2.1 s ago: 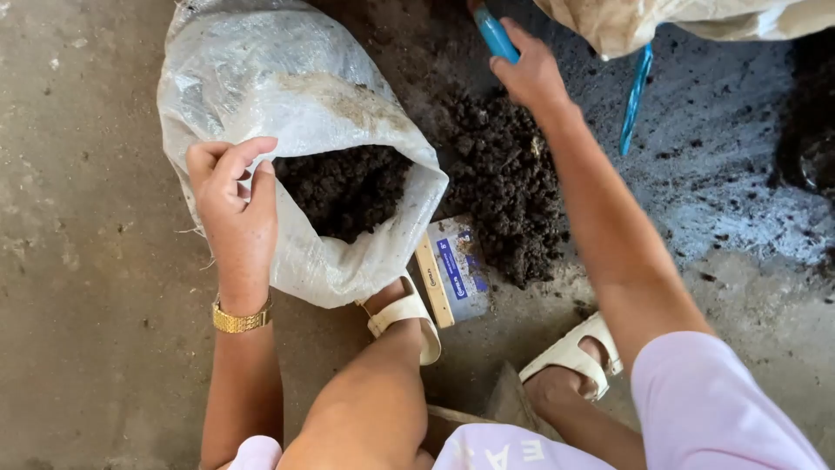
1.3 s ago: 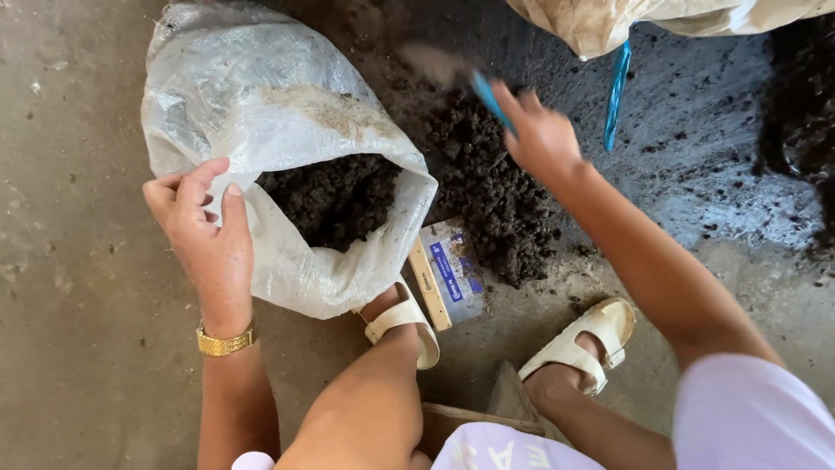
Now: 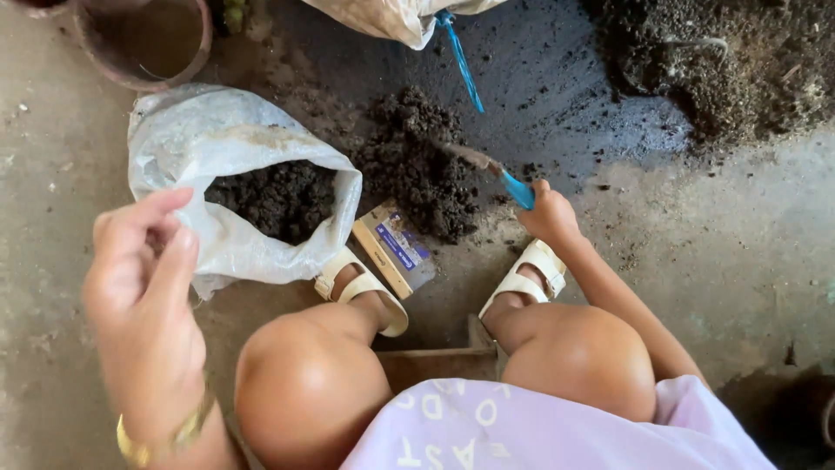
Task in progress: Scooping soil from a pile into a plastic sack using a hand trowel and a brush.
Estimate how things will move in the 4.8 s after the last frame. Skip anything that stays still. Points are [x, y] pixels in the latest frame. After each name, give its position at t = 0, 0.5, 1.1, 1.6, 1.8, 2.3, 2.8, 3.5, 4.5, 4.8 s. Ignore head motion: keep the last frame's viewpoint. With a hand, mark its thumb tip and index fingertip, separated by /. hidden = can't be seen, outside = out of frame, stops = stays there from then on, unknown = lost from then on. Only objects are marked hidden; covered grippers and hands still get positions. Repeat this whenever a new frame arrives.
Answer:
hand trowel with blue handle: [496, 170] [482, 187] [477, 204] [465, 238] [461, 225] [463, 203] [473, 180] [443, 154] [456, 151] [466, 121]
white plastic sack of soil: [243, 185] [243, 185] [243, 185] [171, 245] [161, 261] [153, 256] [156, 255] [147, 253] [200, 223] [220, 209]
left hand: [185, 231]/[185, 197] [312, 280]/[306, 251] [307, 205]/[277, 208] [297, 189]/[276, 191] [289, 189]/[280, 196] [300, 178]/[287, 190] [297, 180]/[292, 178] [285, 192]/[278, 190] [183, 259]/[177, 288] [202, 208]/[187, 201]
right hand: [525, 213]/[532, 196] [507, 224]/[515, 210] [512, 236]/[521, 222] [524, 267]/[529, 250] [517, 251]/[517, 234] [495, 233]/[502, 219] [510, 212]/[514, 202] [486, 185]/[489, 174] [493, 184]/[499, 165] [522, 150]/[530, 120]

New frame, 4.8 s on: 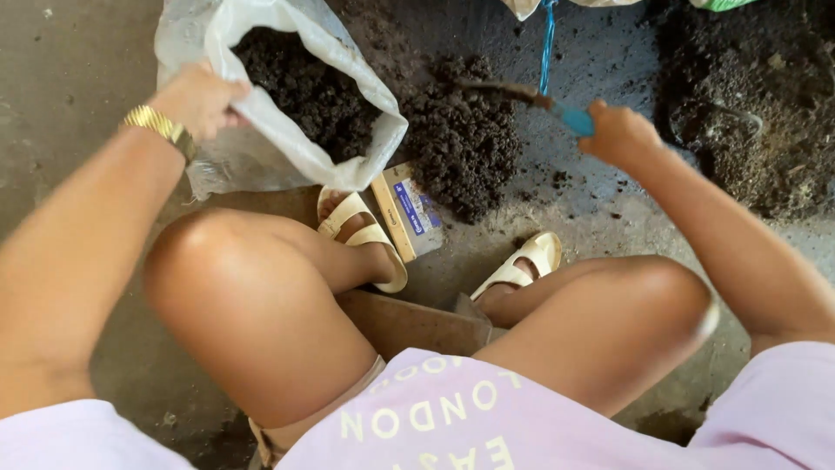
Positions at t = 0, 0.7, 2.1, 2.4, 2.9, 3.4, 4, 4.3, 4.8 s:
hand trowel with blue handle: [535, 99] [532, 132] [497, 177] [491, 177] [488, 181] [478, 178] [333, 83] [372, 125] [394, 47]
white plastic sack of soil: [277, 91] [276, 79] [292, 79] [294, 81] [293, 75] [281, 75] [268, 77] [274, 76] [279, 81]
left hand: [247, 85]/[229, 73] [240, 47]/[223, 41] [282, 48]/[253, 47] [286, 56]/[262, 55] [300, 70]/[279, 72] [302, 66]/[280, 63] [273, 39]/[249, 36] [272, 43]/[261, 49] [230, 52]/[248, 31]
right hand: [580, 145]/[595, 119] [541, 186]/[557, 171] [475, 204]/[477, 211] [468, 200]/[469, 208] [475, 202]/[468, 207] [468, 203]/[464, 211] [352, 125]/[371, 122] [383, 155]/[392, 155] [408, 86]/[420, 76]

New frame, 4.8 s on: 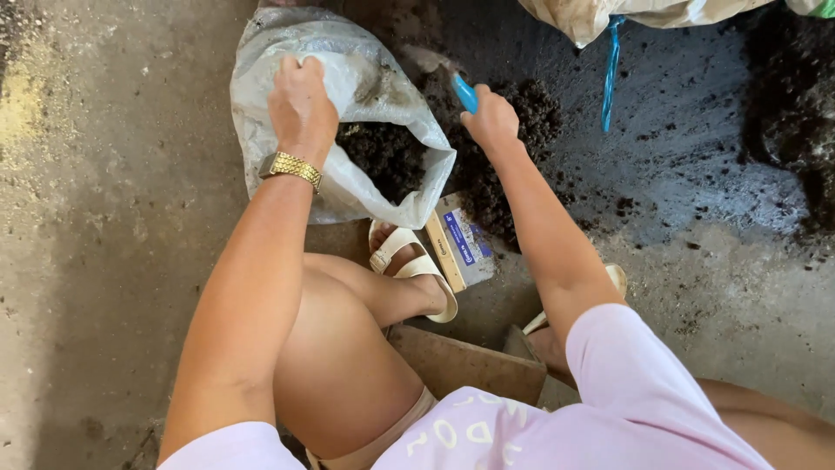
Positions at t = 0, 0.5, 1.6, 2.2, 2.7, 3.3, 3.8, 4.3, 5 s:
hand trowel with blue handle: [451, 76] [512, 113] [497, 158] [544, 188] [551, 209] [552, 211] [608, 268] [594, 266] [593, 263]
white plastic sack of soil: [342, 120] [344, 117] [311, 106] [326, 111] [338, 115] stops
wide scraper with wooden grip and blue label: [461, 242] [461, 242] [461, 242] [461, 242] [461, 242] [461, 242] [461, 242] [468, 233] [484, 232]
left hand: [300, 98]/[315, 79] [291, 101]/[291, 93] [171, 0]/[137, 15] unknown
right hand: [465, 114]/[478, 102] [534, 151]/[544, 126] [526, 198]/[520, 165] [575, 241]/[570, 207] [600, 251]/[569, 214] [590, 255]/[572, 223] [600, 294]/[599, 292] [583, 294]/[582, 295] [578, 292]/[583, 290]

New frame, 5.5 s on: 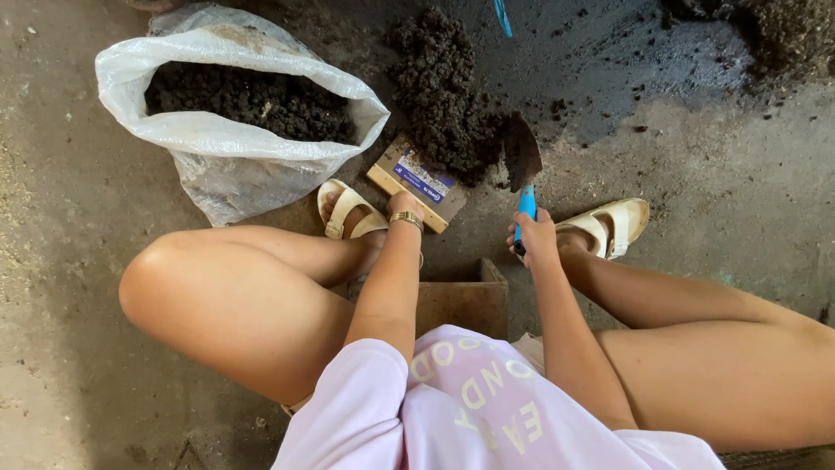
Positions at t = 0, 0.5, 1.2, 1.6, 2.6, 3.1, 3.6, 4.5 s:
hand trowel with blue handle: [526, 180] [530, 173] [588, 165] [503, 134] [489, 179] [467, 157] [465, 154] [450, 144]
wide scraper with wooden grip and blue label: [417, 181] [411, 182] [388, 194] [390, 187] [408, 183] [408, 157] [399, 144] [397, 108]
left hand: [408, 200]/[404, 202] [403, 190]/[394, 189] [377, 198]/[373, 200] [379, 192]/[375, 193] [401, 197]/[395, 195] [408, 166]/[399, 160] [400, 152]/[394, 152] [412, 135]/[406, 135]
right hand: [517, 213]/[528, 212] [524, 209]/[532, 206] [561, 192]/[566, 194] [502, 185]/[520, 175] [476, 214]/[482, 214] [452, 181]/[456, 186] [447, 184]/[452, 190] [446, 184]/[455, 180]

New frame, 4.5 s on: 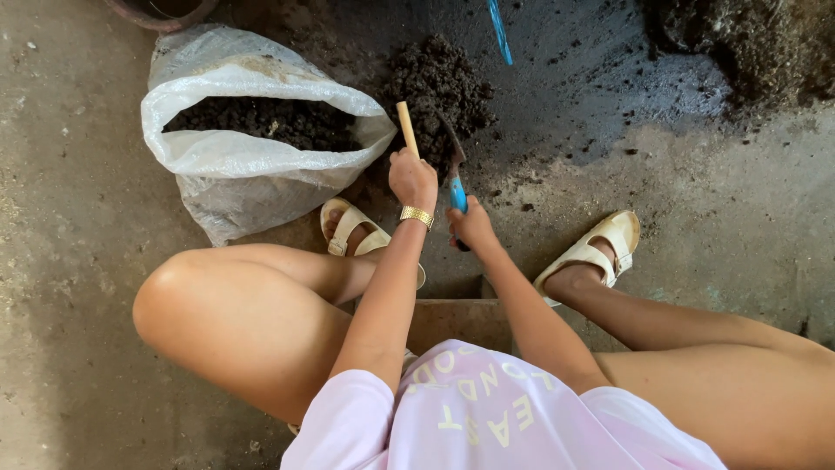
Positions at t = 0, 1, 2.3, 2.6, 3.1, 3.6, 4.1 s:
hand trowel with blue handle: [455, 170] [471, 178] [393, 131] [513, 118] [479, 56] [491, 125] [479, 158]
wide scraper with wooden grip and blue label: [410, 137] [412, 201] [420, 199] stops
left hand: [420, 161]/[414, 161] [409, 204]/[401, 198] [415, 202]/[407, 199] [417, 206]/[407, 200] [417, 206]/[413, 213] [419, 205]/[411, 201] [420, 205]/[411, 199]
right hand: [452, 208]/[459, 204] [480, 196]/[468, 205] [423, 164]/[425, 142] [527, 150]/[530, 143] [491, 88]/[498, 66] [505, 169]/[513, 142] [501, 197]/[506, 170]

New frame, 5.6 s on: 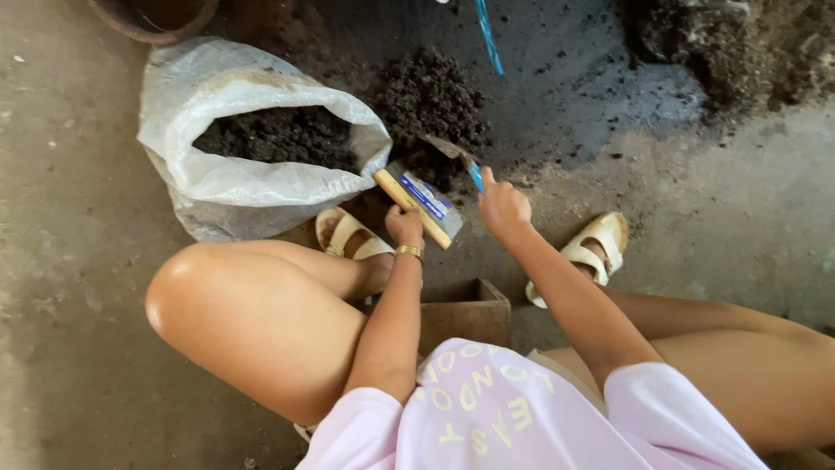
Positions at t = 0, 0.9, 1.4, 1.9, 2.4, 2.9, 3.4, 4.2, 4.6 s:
hand trowel with blue handle: [463, 158] [468, 114] [472, 83] [507, 109] [522, 164] [488, 200] [484, 199] [492, 197] [488, 178]
wide scraper with wooden grip and blue label: [419, 202] [415, 198] [417, 199] [418, 198] [420, 205] [422, 201] [436, 191] [420, 193] [425, 200]
left hand: [417, 207]/[407, 202] [414, 203]/[404, 198] [414, 205]/[404, 201] [416, 204]/[404, 201] [419, 207]/[407, 204] [424, 207]/[412, 202] [439, 201]/[433, 198] [418, 196]/[413, 194] [421, 203]/[416, 200]
right hand: [481, 197]/[487, 170] [484, 151]/[496, 141] [488, 118]/[500, 105] [522, 140]/[531, 132] [530, 189]/[536, 188] [493, 224]/[497, 225] [488, 220]/[492, 223] [509, 207]/[506, 230] [507, 187]/[510, 213]

